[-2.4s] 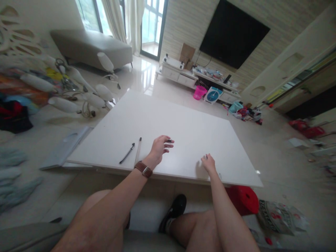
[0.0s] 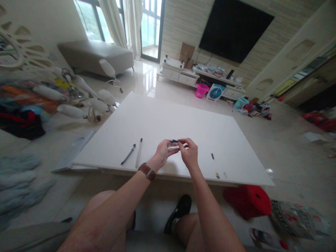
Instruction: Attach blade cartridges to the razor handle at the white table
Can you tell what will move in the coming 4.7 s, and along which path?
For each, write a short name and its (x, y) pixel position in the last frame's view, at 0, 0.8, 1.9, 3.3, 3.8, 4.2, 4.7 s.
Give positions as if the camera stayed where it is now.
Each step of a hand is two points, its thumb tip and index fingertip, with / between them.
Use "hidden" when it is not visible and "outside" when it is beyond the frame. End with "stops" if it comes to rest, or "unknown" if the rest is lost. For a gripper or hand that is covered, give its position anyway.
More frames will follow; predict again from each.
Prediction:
small black cartridge: (177, 143) (173, 144) (173, 145) (174, 144) (174, 145) (175, 145) (170, 143)
right hand: (180, 143)/(178, 142) (177, 145)/(175, 145) (176, 145)/(174, 145) (180, 146)/(176, 142) (180, 145)/(176, 143) (180, 145)/(176, 143) (206, 155)/(207, 151)

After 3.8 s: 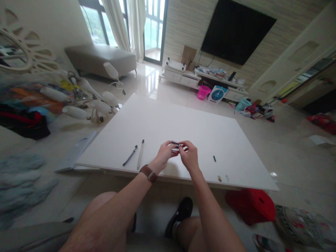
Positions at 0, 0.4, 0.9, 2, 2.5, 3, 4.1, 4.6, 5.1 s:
small black cartridge: (175, 143) (175, 143) (172, 140) (174, 139) (177, 141) (176, 139) (167, 135) (122, 139) (117, 147)
small black cartridge: (176, 147) (176, 147) (172, 145) (174, 142) (176, 144) (175, 143) (167, 138) (122, 143) (117, 150)
small black cartridge: (214, 159) (214, 159) (213, 157) (180, 142) (179, 147) (178, 145) (169, 142) (124, 148) (118, 156)
left hand: (178, 146)/(177, 144) (178, 146)/(177, 144) (174, 143)/(175, 141) (172, 140)/(175, 139) (177, 144)/(178, 140) (178, 145)/(177, 140) (168, 140)/(168, 136) (125, 144)/(121, 141) (118, 153)/(113, 152)
right hand: (181, 147)/(177, 145) (181, 147)/(177, 145) (208, 157)/(209, 153) (184, 143)/(184, 142) (180, 145)/(178, 145) (179, 146)/(178, 146) (185, 144)/(183, 142) (181, 148)/(178, 147) (178, 150)/(175, 149)

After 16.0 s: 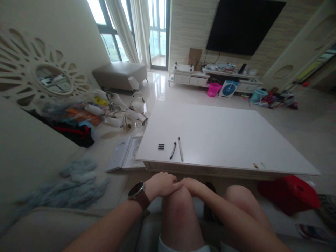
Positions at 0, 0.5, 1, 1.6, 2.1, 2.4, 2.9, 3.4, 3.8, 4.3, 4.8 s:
black pen-like handle: (173, 150) (173, 150) (173, 150) (173, 150) (173, 150) (173, 150) (173, 150) (166, 146) (164, 147) stops
white pen-like handle: (181, 149) (181, 149) (181, 149) (181, 149) (181, 149) (181, 149) (180, 147) (169, 144) (165, 143) (165, 144) (166, 146)

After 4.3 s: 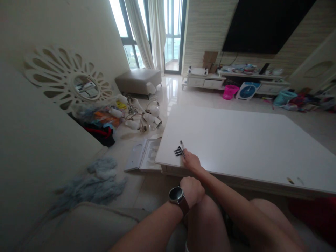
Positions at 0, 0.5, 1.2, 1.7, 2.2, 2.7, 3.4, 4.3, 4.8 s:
right hand: (184, 157)/(184, 153) (184, 156)/(185, 153) (190, 166)/(187, 164) (208, 197)/(206, 196) (203, 194)/(202, 194) stops

